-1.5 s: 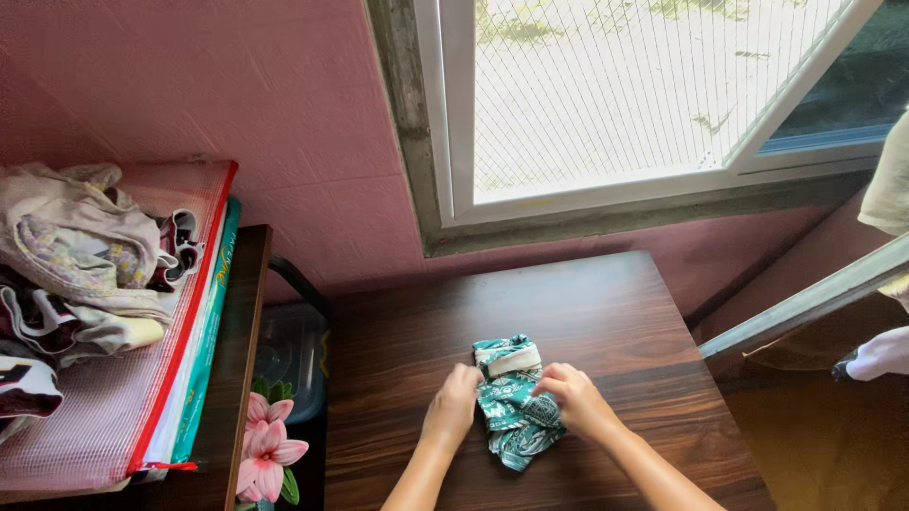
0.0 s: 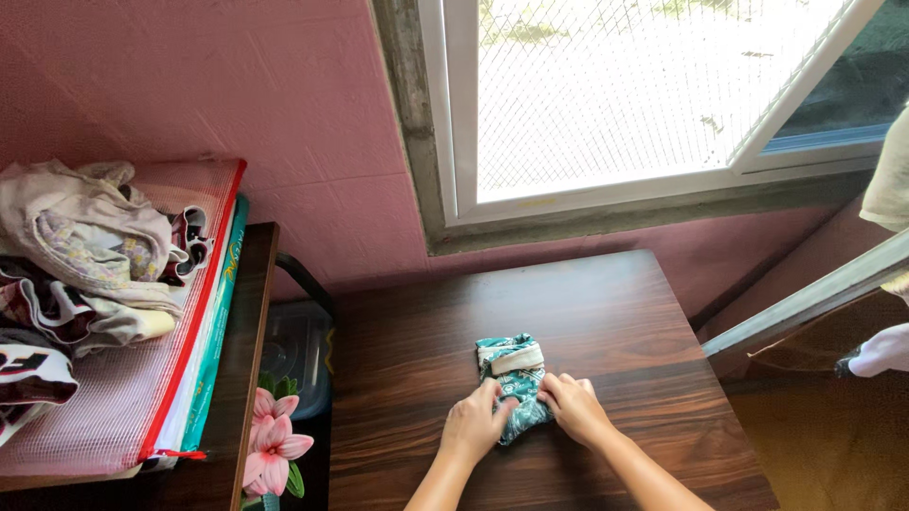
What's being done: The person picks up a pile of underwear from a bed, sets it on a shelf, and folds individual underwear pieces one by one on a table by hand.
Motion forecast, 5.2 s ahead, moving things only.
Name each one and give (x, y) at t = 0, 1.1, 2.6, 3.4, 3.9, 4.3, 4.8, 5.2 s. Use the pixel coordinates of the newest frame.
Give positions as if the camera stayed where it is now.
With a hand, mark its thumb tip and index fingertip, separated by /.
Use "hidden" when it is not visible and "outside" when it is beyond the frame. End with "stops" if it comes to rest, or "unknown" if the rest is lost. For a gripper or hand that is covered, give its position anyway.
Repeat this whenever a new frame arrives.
teal and white patterned underwear: (514, 386) (515, 370) (512, 367) (516, 388) (518, 330) (532, 336) (525, 350) (515, 329)
left hand: (514, 403)/(495, 395) (496, 373)/(492, 369) (498, 356)/(486, 360) (511, 386)/(496, 377) (524, 361)/(525, 360) (526, 350)/(525, 345) (520, 344)/(518, 330) (522, 323)/(511, 319)
right hand: (538, 393)/(544, 394) (525, 412)/(510, 387) (519, 352)/(527, 349) (526, 376)/(527, 365) (532, 318)/(525, 331) (535, 325)/(531, 316) (531, 334)/(524, 319) (521, 321)/(533, 290)

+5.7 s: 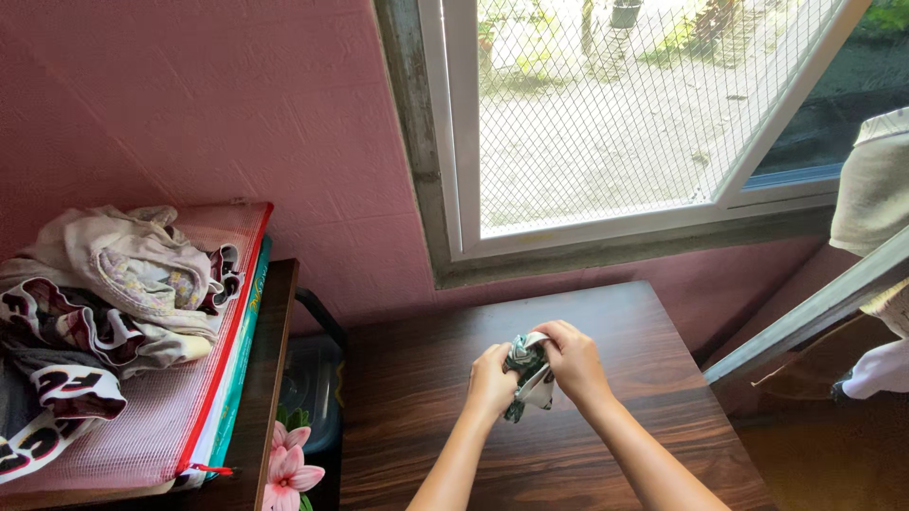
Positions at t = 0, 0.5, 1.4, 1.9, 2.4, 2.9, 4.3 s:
teal and white patterned underwear: (528, 372) (526, 386) (524, 378) (521, 376) (516, 377) (516, 383) (507, 381)
left hand: (517, 367)/(517, 350) (519, 384)/(528, 364) (525, 372)/(523, 354) (521, 375)/(514, 352) (506, 374)/(503, 355) (493, 374)/(499, 361) (486, 351)/(505, 354)
right hand: (544, 337)/(537, 330) (539, 355)/(527, 357) (542, 365)/(534, 360) (537, 377)/(535, 359) (551, 380)/(542, 380) (553, 389)/(547, 391) (536, 369)/(534, 382)

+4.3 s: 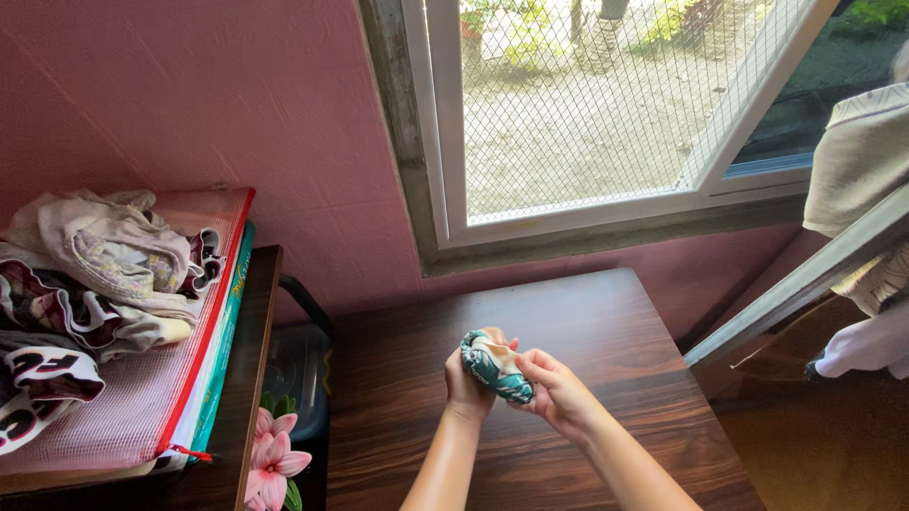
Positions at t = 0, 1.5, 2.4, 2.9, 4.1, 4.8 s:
teal and white patterned underwear: (496, 366) (528, 369) (530, 367) (541, 353) (545, 350) (545, 381)
left hand: (475, 337)/(493, 340) (510, 358)/(503, 342) (493, 339)/(512, 356) (511, 337)/(509, 326) (516, 333)/(506, 324) (494, 350)/(482, 335)
right hand: (524, 354)/(522, 367) (554, 348)/(543, 361) (553, 329)/(540, 344) (557, 348)/(552, 342) (560, 335)/(560, 328) (546, 343)/(541, 337)

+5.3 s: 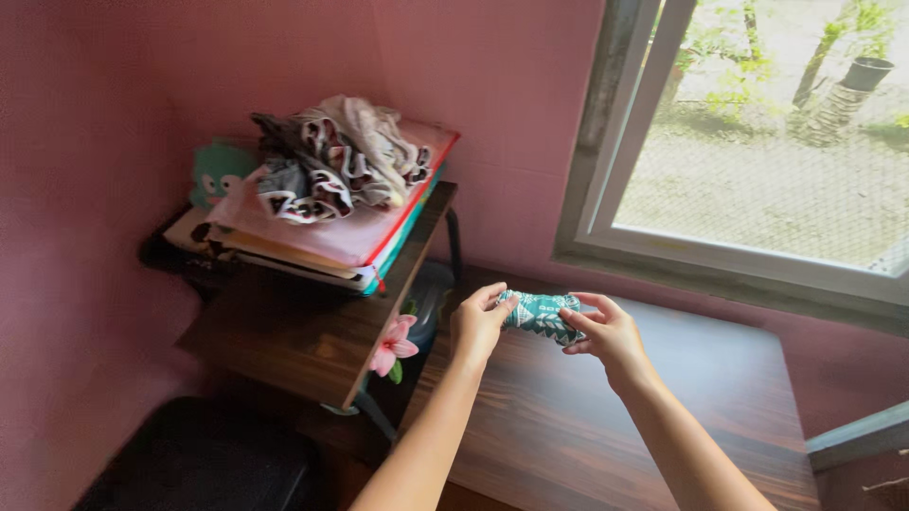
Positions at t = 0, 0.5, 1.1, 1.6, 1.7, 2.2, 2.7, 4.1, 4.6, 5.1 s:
teal and white patterned underwear: (540, 315) (429, 310) (313, 304) (293, 298) (302, 300) (275, 299) stops
lavender floral underwear: (369, 142) (369, 142) (369, 142) (369, 142) (369, 142) (369, 142) (383, 142) (553, 271) (593, 342) (597, 363)
left hand: (515, 297)/(503, 284) (397, 296)/(395, 284) (295, 294)/(284, 282) (297, 291)/(281, 263) (311, 297)/(297, 268) (270, 246)/(260, 209) (368, 159)/(374, 131) (572, 193)/(560, 205) (577, 299)/(584, 276) (585, 319)/(589, 320)
right hand: (566, 313)/(571, 296) (457, 302)/(464, 291) (335, 315)/(357, 284) (318, 320)/(307, 284) (323, 321)/(309, 289) (328, 276)/(311, 245) (393, 206)/(388, 167) (573, 242)/(576, 240) (628, 290)/(624, 288) (638, 332)/(654, 314)

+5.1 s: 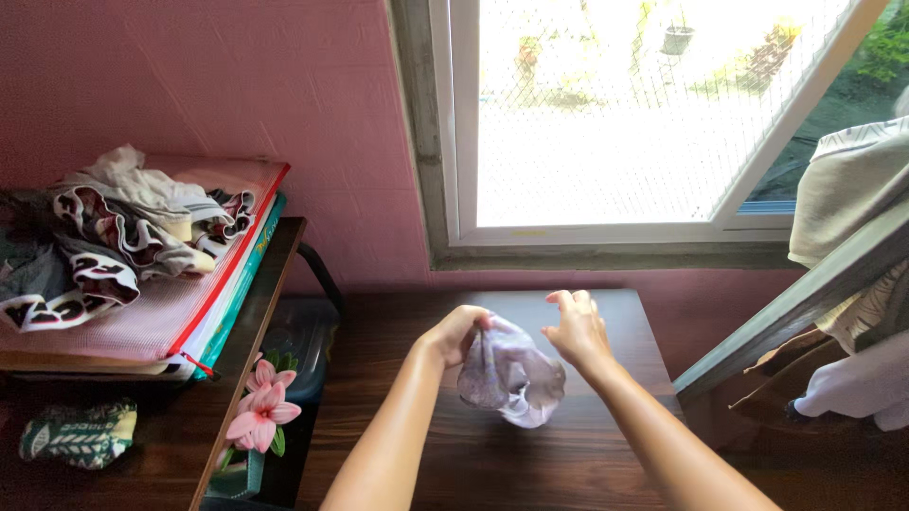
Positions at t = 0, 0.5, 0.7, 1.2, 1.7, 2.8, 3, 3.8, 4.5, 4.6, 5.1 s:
lavender floral underwear: (508, 369) (494, 341) (495, 330) (476, 301) (483, 295) (522, 308) (503, 284) (490, 353) (487, 353) (487, 354) (488, 362)
left hand: (488, 327)/(492, 327) (478, 280)/(462, 304) (461, 263)/(452, 297) (495, 271)/(497, 271) (450, 279)/(444, 282) (458, 319)/(472, 312) (441, 307)/(448, 292) (436, 398)/(444, 394) (407, 374)/(406, 366) (405, 375)/(406, 369) (430, 406)/(429, 396)
right hand: (541, 325)/(552, 303) (530, 328)/(526, 336) (540, 320)/(538, 333) (486, 337)/(489, 332) (546, 305)/(543, 305) (587, 277)/(596, 277) (574, 300)/(582, 299) (550, 404)/(548, 396) (548, 398)/(546, 377) (548, 399)/(545, 377) (551, 408)/(547, 399)

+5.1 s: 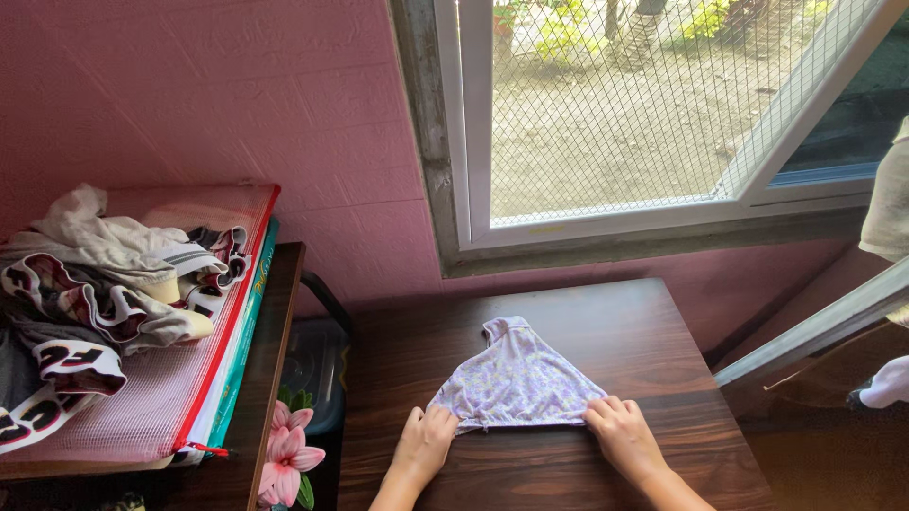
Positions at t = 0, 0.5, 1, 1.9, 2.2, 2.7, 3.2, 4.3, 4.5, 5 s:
left hand: (456, 434)/(454, 425) (448, 430)/(450, 419) (451, 435)/(452, 415) (482, 409)/(481, 397) (468, 410)/(470, 401) (459, 383)/(458, 382) (455, 394)/(452, 391) (509, 406)/(509, 398) (513, 406)/(501, 396) (494, 391)/(491, 391)
right hand: (590, 425)/(584, 416) (594, 407)/(591, 401) (595, 395)/(594, 395) (590, 392)/(588, 383) (603, 392)/(604, 389) (596, 369)/(595, 372) (595, 374)/(593, 374) (559, 395)/(554, 393) (561, 401)/(559, 398) (568, 381)/(570, 383)

